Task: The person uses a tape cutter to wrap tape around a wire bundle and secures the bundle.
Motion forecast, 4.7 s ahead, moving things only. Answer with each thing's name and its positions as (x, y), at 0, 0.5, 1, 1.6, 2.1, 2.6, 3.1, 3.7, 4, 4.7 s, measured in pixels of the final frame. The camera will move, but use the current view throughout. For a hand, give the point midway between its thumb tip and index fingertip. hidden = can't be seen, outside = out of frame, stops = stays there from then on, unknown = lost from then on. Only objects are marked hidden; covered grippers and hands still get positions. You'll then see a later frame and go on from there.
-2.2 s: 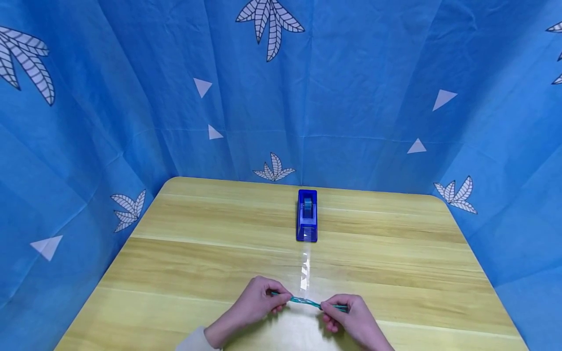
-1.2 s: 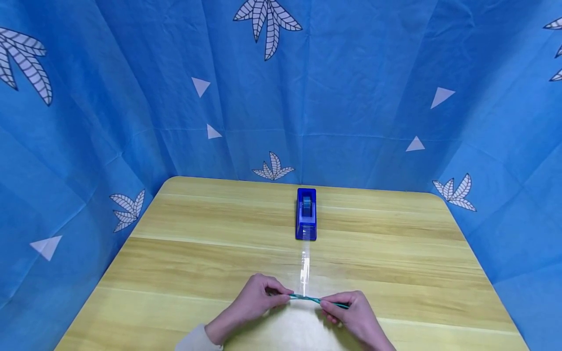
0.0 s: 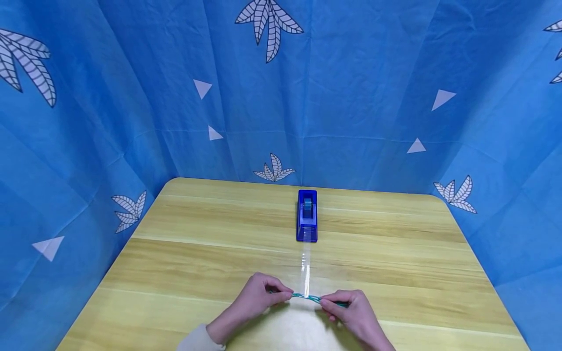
right hand: (320, 300) (320, 300) (321, 299) (321, 298) (320, 297) (320, 294) (319, 295) (321, 291) stops

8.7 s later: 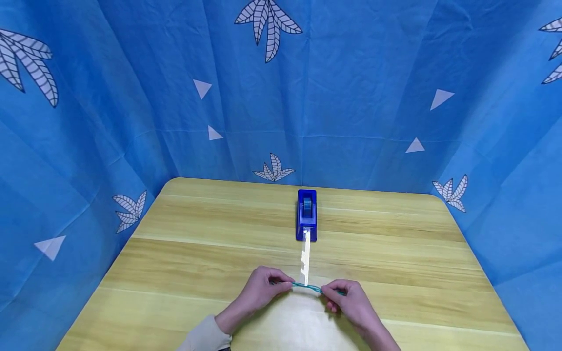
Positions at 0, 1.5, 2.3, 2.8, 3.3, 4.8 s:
green wire bundle: (307, 287) (309, 283) (309, 282) (309, 279) stops
right hand: (322, 289) (327, 279) (327, 282) (328, 273) stops

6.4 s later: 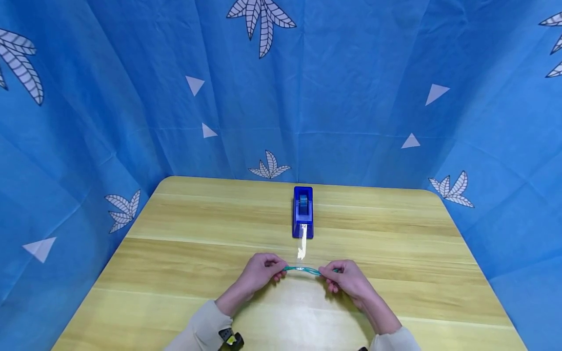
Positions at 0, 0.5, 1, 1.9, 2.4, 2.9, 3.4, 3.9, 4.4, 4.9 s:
green wire bundle: (303, 269) (303, 268) (302, 269) (303, 268) (303, 265) (302, 264) (303, 263) (302, 262) stops
right hand: (320, 273) (320, 271) (318, 272) (320, 269) (320, 262) stops

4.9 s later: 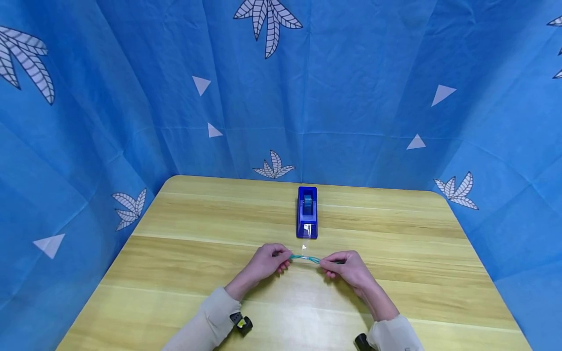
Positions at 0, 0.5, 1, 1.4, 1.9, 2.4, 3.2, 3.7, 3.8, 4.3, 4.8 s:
left hand: (294, 256) (294, 254) (293, 255) (294, 251) (294, 249) (294, 249) (294, 247) stops
right hand: (321, 262) (322, 258) (325, 260) (328, 256) (328, 253) stops

